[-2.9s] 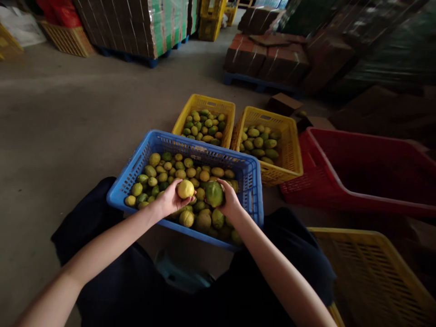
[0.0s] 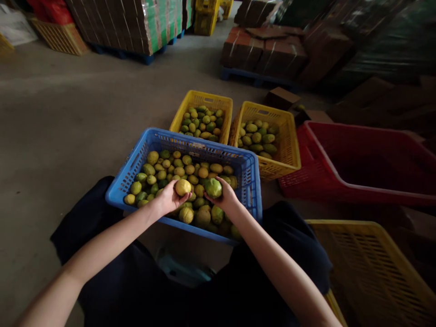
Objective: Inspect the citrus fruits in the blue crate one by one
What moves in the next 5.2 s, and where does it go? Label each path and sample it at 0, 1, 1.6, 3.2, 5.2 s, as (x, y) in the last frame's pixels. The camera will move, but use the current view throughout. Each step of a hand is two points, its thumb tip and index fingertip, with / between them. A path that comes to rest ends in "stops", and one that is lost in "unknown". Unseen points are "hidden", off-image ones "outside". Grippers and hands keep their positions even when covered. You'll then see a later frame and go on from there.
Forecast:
small yellow lemon: (183, 188) (185, 181) (193, 183) (196, 185) hidden
bumpy green lemon: (213, 188) hidden (216, 187) (217, 186) (243, 170)
left hand: (179, 181)/(187, 183) (182, 172)/(188, 177) (199, 193)/(197, 174) (198, 192)/(198, 174) (181, 203)/(181, 207)

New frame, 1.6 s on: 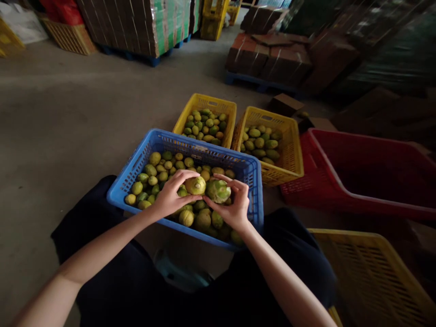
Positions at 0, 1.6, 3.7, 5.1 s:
bumpy green lemon: (219, 191) (219, 190) (245, 175) hidden
left hand: (202, 197)/(200, 177) (200, 195)/(201, 177) (182, 205)/(181, 209) (224, 175)/(215, 173)
right hand: (204, 197)/(225, 186) (219, 188)/(220, 177) (258, 158)/(248, 159) (230, 165)/(223, 168)

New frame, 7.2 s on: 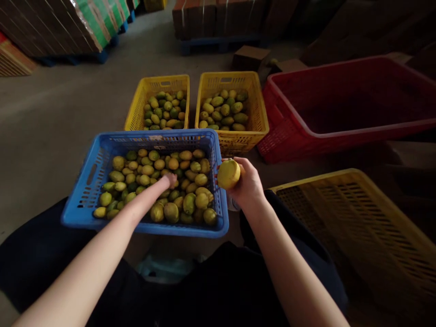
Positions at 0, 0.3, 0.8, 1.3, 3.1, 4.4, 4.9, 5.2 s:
smooth greenish-yellow lemon: (229, 174) (210, 167) (153, 187) (146, 196) (131, 202) hidden (134, 191) (135, 189)
large ridged yellow lemon: hidden (162, 180) (129, 193) (135, 197) (120, 198) hidden (118, 204) (121, 203)
right hand: (231, 158)/(225, 160) (203, 154)/(204, 151) (151, 173)/(148, 173) (143, 180)/(142, 182) (122, 197)/(134, 205) unknown

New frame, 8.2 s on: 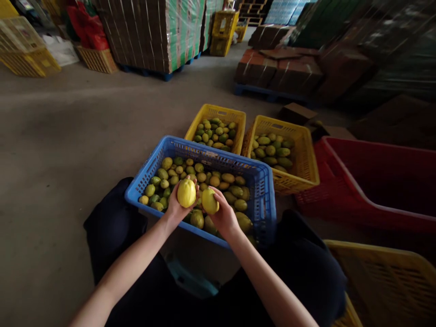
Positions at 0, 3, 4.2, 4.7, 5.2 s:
left hand: (182, 182)/(189, 176) (181, 203)/(180, 198) unknown
right hand: (213, 194)/(210, 189) (314, 198)/(321, 192) (270, 182)/(270, 181) (271, 183)/(273, 183) (266, 182)/(267, 181)

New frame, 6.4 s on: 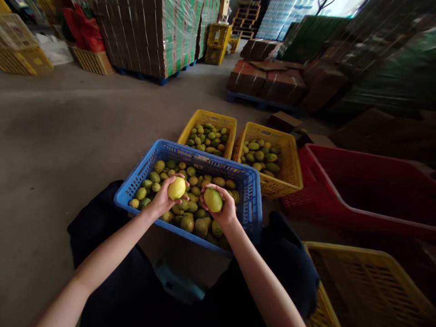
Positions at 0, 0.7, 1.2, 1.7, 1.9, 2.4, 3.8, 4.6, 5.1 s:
smooth green lemon: (213, 200) (210, 188) (213, 188) (209, 191) (209, 192) (209, 192) (208, 192) (206, 198) (208, 198)
round pale yellow lemon: (176, 188) (185, 186) (186, 187) (190, 190) (191, 191) (191, 191) (192, 193) (177, 185) (173, 185)
left hand: (177, 177)/(182, 177) (186, 185)/(188, 183) (192, 202)/(188, 175) (194, 205)/(193, 177) (194, 206)/(194, 177) (194, 208)/(195, 179) (193, 208)/(196, 180) (175, 176)/(181, 180) (169, 176)/(179, 176)
right hand: (216, 187)/(208, 186) (212, 189)/(207, 179) (202, 201)/(215, 177) (199, 203)/(211, 178) (200, 204)/(212, 179) (200, 206)/(211, 179) (199, 206)/(211, 179) (209, 187)/(205, 192) (210, 185)/(208, 189)

